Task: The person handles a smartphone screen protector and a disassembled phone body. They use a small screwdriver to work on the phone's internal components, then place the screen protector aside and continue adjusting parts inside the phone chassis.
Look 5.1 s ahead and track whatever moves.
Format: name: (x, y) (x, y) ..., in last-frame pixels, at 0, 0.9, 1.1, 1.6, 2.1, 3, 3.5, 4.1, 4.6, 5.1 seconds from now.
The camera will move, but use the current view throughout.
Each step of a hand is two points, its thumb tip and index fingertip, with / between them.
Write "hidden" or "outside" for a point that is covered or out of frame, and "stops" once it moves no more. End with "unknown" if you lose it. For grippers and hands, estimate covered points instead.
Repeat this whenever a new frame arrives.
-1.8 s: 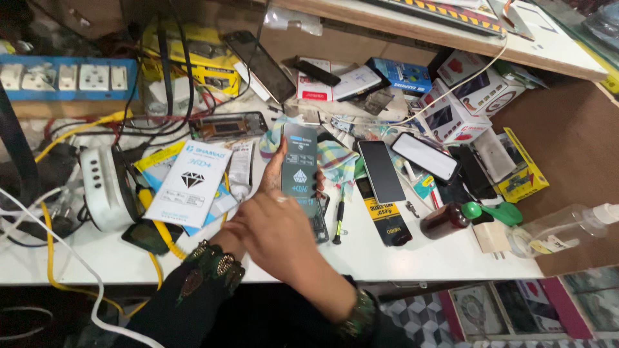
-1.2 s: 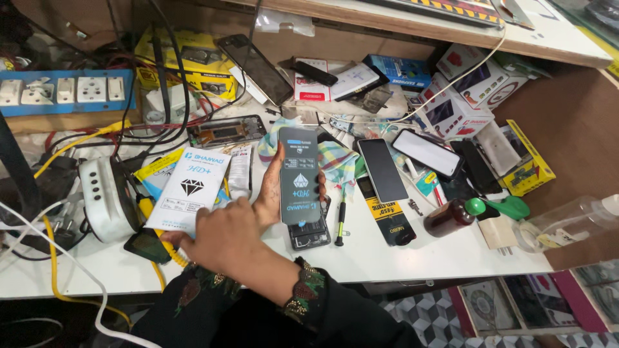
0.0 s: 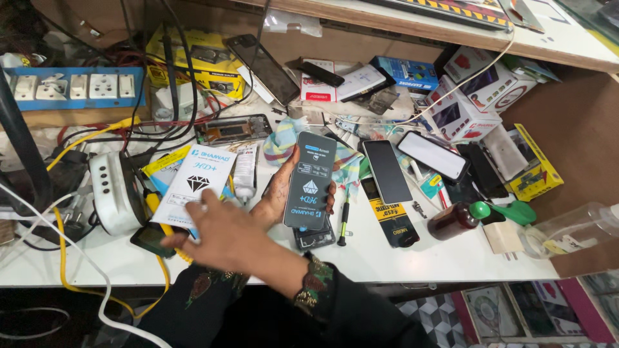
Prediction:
right hand: (165, 243)/(193, 210) (169, 236)/(198, 199) (156, 263)/(179, 228) (225, 240)/(227, 203) (381, 169)/(403, 145) (368, 166)/(398, 131) (240, 238)/(234, 219) (168, 259)/(182, 226) (159, 264)/(174, 233) (161, 255)/(179, 227)

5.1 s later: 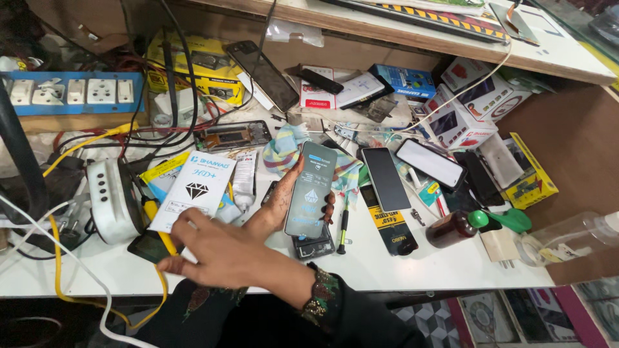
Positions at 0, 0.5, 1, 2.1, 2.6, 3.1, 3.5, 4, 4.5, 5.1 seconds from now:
black and green screwdriver: (343, 225) (343, 225) (343, 225) (343, 225) (343, 225) (343, 225) (343, 225) (343, 225) (342, 226) (381, 207)
right hand: (163, 268)/(180, 239) (158, 280)/(174, 248) (172, 259)/(193, 225) (395, 175)/(334, 156) (410, 186)/(359, 163) (377, 193)/(368, 199) (358, 197)/(352, 206) (373, 195)/(376, 194) (341, 210)/(355, 200) (385, 196)/(384, 183)

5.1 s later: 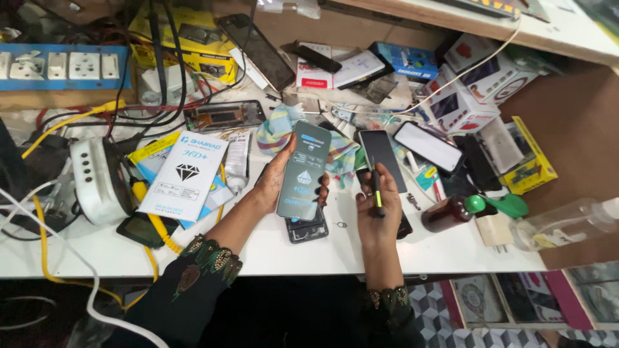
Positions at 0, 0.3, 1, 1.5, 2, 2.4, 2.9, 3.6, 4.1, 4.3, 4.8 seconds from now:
smartphone with printed screen protector: (304, 170) (304, 169) (311, 179) (314, 184) (317, 188) stops
black and green screwdriver: (376, 189) (387, 184) (402, 154) (393, 166) (393, 169) (391, 170) (389, 168) (388, 169) (388, 171) (386, 172) (382, 173)
left hand: (289, 133)/(329, 158) (285, 132)/(330, 156) (294, 137)/(343, 171) (300, 146)/(342, 177) (305, 154)/(344, 185) (306, 154)/(344, 183) (307, 154)/(343, 187) (306, 154)/(344, 187) (306, 153)/(342, 187) (306, 153)/(341, 186) (307, 153)/(339, 191)
right hand: (381, 179)/(381, 165) (386, 178)/(383, 161) (386, 143)/(381, 138) (375, 151)/(368, 146) (372, 156)/(370, 156) (373, 157)/(370, 157) (371, 156)/(367, 157) (368, 155)/(364, 155) stops

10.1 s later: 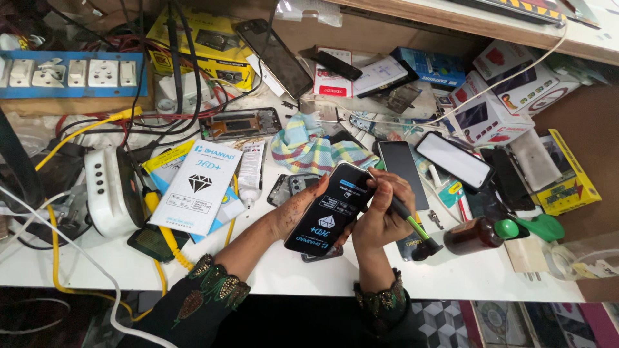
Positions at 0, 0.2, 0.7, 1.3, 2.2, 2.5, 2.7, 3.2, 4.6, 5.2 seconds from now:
smartphone with printed screen protector: (330, 210) (330, 210) (330, 210) (329, 209) (330, 206) (329, 207) (317, 188) (284, 159) (289, 156) (311, 175)
black and green screwdriver: (403, 212) (403, 212) (402, 212) (403, 212) (414, 208) (416, 208) (415, 209) (392, 205) (384, 189) (382, 198)
left hand: (322, 172)/(359, 203) (323, 172)/(359, 204) (323, 172)/(358, 206) (323, 172)/(358, 205) (315, 167)/(360, 203) (315, 166)/(361, 207) (292, 148)/(348, 179) (289, 150)/(300, 128) (299, 150)/(299, 133) (323, 171)/(327, 151)
right hand: (386, 185)/(383, 183) (385, 185)/(382, 183) (385, 184)/(381, 183) (385, 185)/(382, 183) (399, 182)/(405, 171) (406, 181)/(407, 169) (415, 177)/(411, 164) (388, 172)/(377, 162) (370, 162)/(366, 155) (363, 172)/(368, 158)

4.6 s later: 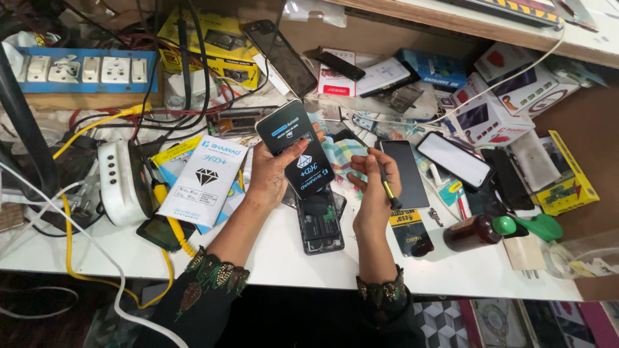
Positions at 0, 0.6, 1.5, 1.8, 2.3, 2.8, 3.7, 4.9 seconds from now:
smartphone with printed screen protector: (295, 150) (315, 169) (338, 191) (339, 190) (341, 191) (341, 192) (336, 184) (333, 184)
black and green screwdriver: (386, 184) (384, 191) (396, 220) (394, 219) (408, 212) (412, 207) (495, 194) (352, 234)
left hand: (305, 144)/(305, 128) (327, 165)/(331, 146) (339, 201)/(348, 188) (339, 203)/(350, 189) (342, 203)/(350, 192) (343, 204)/(351, 193) (342, 184)/(344, 164) (333, 142)/(333, 169)
right hand: (372, 157)/(369, 151) (365, 166)/(371, 153) (360, 187)/(368, 180) (358, 186)/(366, 178) (363, 187)/(368, 177) (366, 185)/(372, 177) (511, 195)/(494, 189) (336, 195)/(362, 203)

